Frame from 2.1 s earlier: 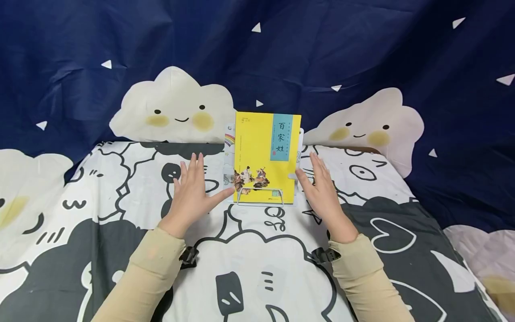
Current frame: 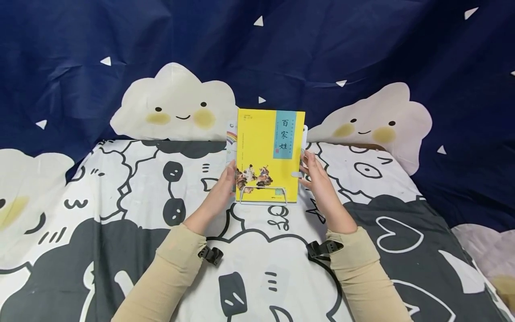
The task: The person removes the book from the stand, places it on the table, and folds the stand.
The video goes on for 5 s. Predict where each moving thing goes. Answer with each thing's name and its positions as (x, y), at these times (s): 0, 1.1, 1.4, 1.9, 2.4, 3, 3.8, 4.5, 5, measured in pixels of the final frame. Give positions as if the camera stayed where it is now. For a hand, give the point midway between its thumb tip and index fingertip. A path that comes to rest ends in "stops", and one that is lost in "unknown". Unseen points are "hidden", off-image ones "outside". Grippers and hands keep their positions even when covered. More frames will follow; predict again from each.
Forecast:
yellow book with blue title label: (269, 157) (267, 155) (264, 154) (259, 156) (259, 156) (254, 153) (244, 152) (246, 150) (240, 145)
left hand: (239, 162) (235, 160) (231, 159) (229, 162) (234, 170) (227, 167) (226, 166) (224, 160) (215, 154)
right hand: (313, 152) (308, 154) (304, 154) (297, 159) (293, 161) (288, 162) (288, 162) (286, 162) (282, 163)

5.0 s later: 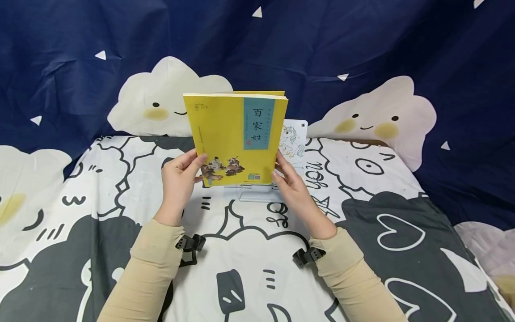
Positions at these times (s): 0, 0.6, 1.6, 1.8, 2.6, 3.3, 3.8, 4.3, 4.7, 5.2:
yellow book with blue title label: (237, 141) (232, 143) (233, 149) (232, 152) (225, 159) (213, 169) (203, 179) (188, 178) (177, 176) (166, 174)
left hand: (212, 151) (209, 152) (209, 156) (208, 157) (201, 163) (189, 170) (178, 183) (165, 179) (155, 177) unknown
right hand: (281, 160) (277, 164) (277, 163) (276, 164) (268, 170) (256, 181) (244, 188) (228, 185) (216, 183) (203, 181)

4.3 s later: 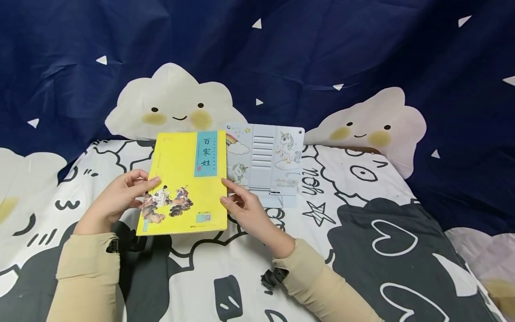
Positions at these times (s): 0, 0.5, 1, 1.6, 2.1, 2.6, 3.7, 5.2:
yellow book with blue title label: (187, 182) (176, 180) (165, 177) (161, 180) (165, 182) (168, 183) (169, 187) (170, 192)
left hand: (164, 182) (153, 181) unknown
right hand: (227, 189) (215, 187) (201, 185) (196, 191) (202, 194) (207, 196) (207, 198) (206, 202)

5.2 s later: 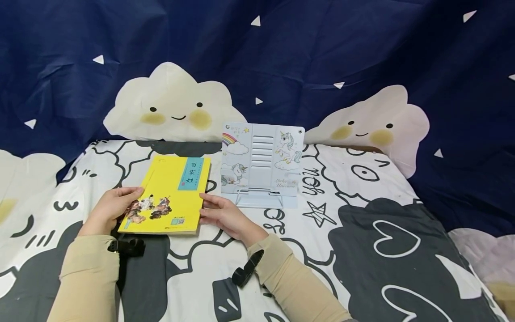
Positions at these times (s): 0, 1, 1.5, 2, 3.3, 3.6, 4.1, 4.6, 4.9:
left hand: (151, 188) (149, 189) (147, 189) (147, 190) (160, 154) (166, 148) (179, 145) (211, 154) (219, 159)
right hand: (205, 203) (205, 202) (208, 200) (213, 199) (246, 172) (275, 162) (316, 155) (322, 162) (321, 166)

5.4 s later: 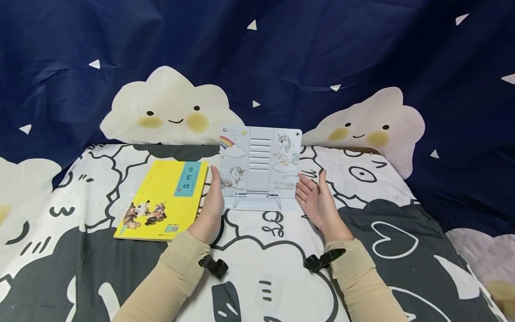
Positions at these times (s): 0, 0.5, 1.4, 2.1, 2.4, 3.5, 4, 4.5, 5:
pale blue unicorn book stand: (259, 168) (260, 168) (265, 170) (264, 170) (265, 170) (270, 169) stops
left hand: (225, 166) (228, 166) (225, 167) (247, 185) (255, 190) (248, 186) (250, 189) (252, 190) unknown

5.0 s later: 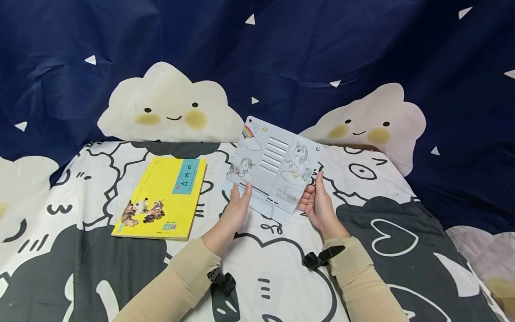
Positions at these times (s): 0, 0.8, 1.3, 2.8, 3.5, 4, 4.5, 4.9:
right hand: (315, 179) (310, 179) (310, 178) (293, 190) (288, 198) (285, 202) stops

